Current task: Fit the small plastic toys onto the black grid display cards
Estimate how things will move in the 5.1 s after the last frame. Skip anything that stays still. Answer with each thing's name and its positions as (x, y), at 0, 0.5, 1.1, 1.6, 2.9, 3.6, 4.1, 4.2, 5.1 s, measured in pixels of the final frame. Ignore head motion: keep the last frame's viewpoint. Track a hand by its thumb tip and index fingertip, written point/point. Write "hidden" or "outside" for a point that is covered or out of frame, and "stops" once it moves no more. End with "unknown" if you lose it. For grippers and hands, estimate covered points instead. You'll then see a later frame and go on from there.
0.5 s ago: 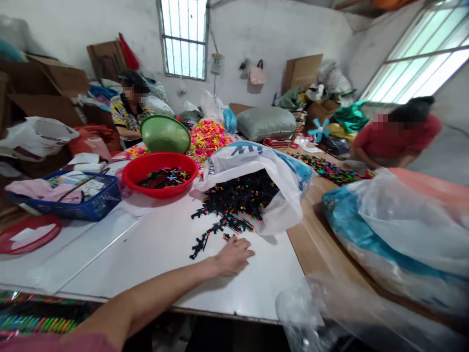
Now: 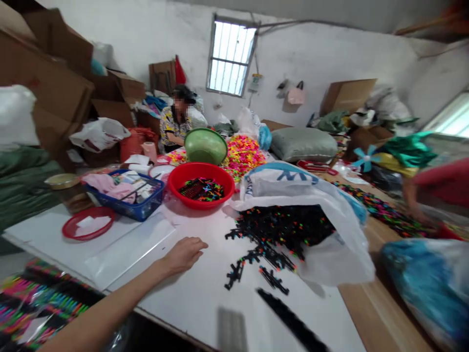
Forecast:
black grid display card: hidden (211, 284) (211, 284) (199, 289) hidden hidden hidden hidden hidden
red plastic basin: (201, 187) (201, 187) (201, 187) (201, 187) (202, 189) (210, 189) (219, 198) (217, 195) (240, 169)
left hand: (198, 251)/(206, 247) (201, 194)/(197, 179) (198, 194)/(195, 177) unknown

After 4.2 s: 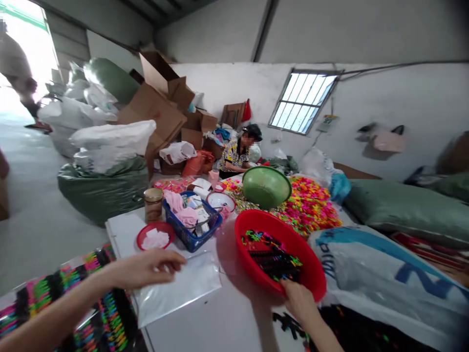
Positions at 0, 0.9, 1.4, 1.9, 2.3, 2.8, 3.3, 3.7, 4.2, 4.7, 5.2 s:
red plastic basin: (278, 254) (314, 229) (332, 216) (320, 220) stops
bunch of small yellow tubes: hidden hidden (253, 239) (250, 263) outside outside outside outside outside outside outside
black toy gun: hidden hidden hidden (291, 317) outside outside outside outside outside outside outside
left hand: (168, 276)/(181, 263) (260, 214)/(253, 206) (265, 247)/(259, 242) (266, 265)/(266, 267) (299, 334)/(296, 351) outside outside outside outside outside outside

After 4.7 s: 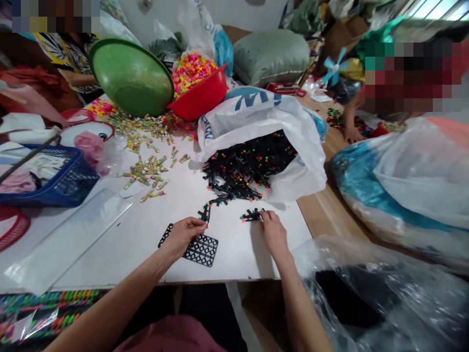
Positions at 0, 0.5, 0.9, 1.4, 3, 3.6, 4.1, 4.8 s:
bunch of small yellow tubes: (196, 226) (201, 222) (198, 225) (202, 234) hidden hidden hidden hidden
bunch of small yellow tubes: hidden hidden hidden hidden (158, 170) (158, 171) (194, 203) (194, 219)
black toy gun: (261, 222) (272, 221) stops
black toy gun: (252, 215) (233, 218) (237, 221) (236, 229) (262, 215) stops
left hand: (207, 227)/(203, 225) (204, 219)/(205, 216) (207, 224)/(210, 220) (207, 234)/(211, 228) (162, 173)/(162, 172) (164, 160)/(165, 168) (203, 204)/(199, 205) (200, 217)/(202, 219)
right hand: (263, 220)/(259, 213) (229, 225)/(228, 213) (217, 227)/(222, 212) (215, 236)/(217, 229) (217, 213)/(216, 205) (222, 186)/(217, 182) (213, 203)/(207, 206) (216, 218)/(223, 211)

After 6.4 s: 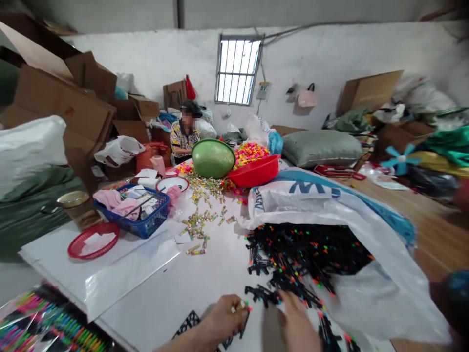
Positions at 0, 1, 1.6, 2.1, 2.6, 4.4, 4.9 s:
bunch of small yellow tubes: (239, 307) (248, 306) (258, 331) (266, 350) (246, 316) hidden hidden
black toy gun: (264, 295) (288, 325) outside outside outside hidden hidden
left hand: (250, 308)/(246, 310) (259, 310)/(261, 303) (266, 332)/(274, 325) outside/(277, 338) (264, 343)/(255, 307) unknown
right hand: (282, 310)/(270, 295) (276, 320)/(278, 326) (270, 338)/(264, 338) outside (327, 350)/outside (273, 307)/(280, 292) (253, 301)/(257, 299)

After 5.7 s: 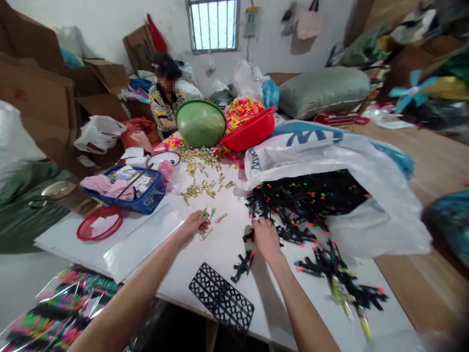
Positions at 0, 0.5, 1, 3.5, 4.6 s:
bunch of small yellow tubes: (203, 219) (190, 227) (190, 230) (263, 264) (235, 251)
left hand: (211, 214)/(209, 218) (198, 226)/(195, 233) (194, 231)/(188, 240) (275, 270)/(271, 260) (248, 255)/(249, 254)
right hand: (256, 227)/(249, 224) (213, 209)/(217, 211) (209, 219)/(207, 220) (261, 284)/(268, 264) (259, 252)/(266, 237)

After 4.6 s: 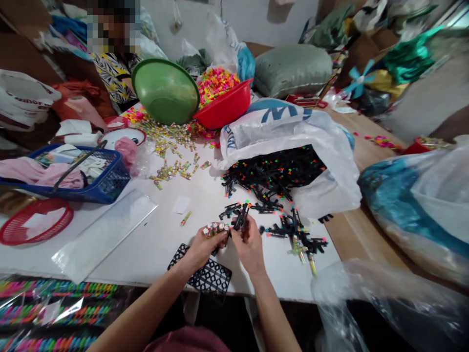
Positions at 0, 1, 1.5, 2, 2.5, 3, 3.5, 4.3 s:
bunch of small yellow tubes: (215, 230) (215, 225) (230, 254) (223, 247) (224, 251) (218, 228) (223, 226) (219, 237)
black toy gun: hidden (270, 293) (266, 246) (265, 239) (266, 260) (286, 232) hidden hidden
black toy gun: hidden (229, 241) (229, 241) (229, 241) (229, 241) (229, 241) (237, 225) (254, 251)
left hand: (228, 232)/(228, 231) (229, 228)/(225, 229) (242, 256)/(243, 250) (234, 251)/(232, 246) (236, 253)/(235, 252) (227, 231)/(228, 227) (232, 232)/(228, 234) (227, 241)/(227, 238)

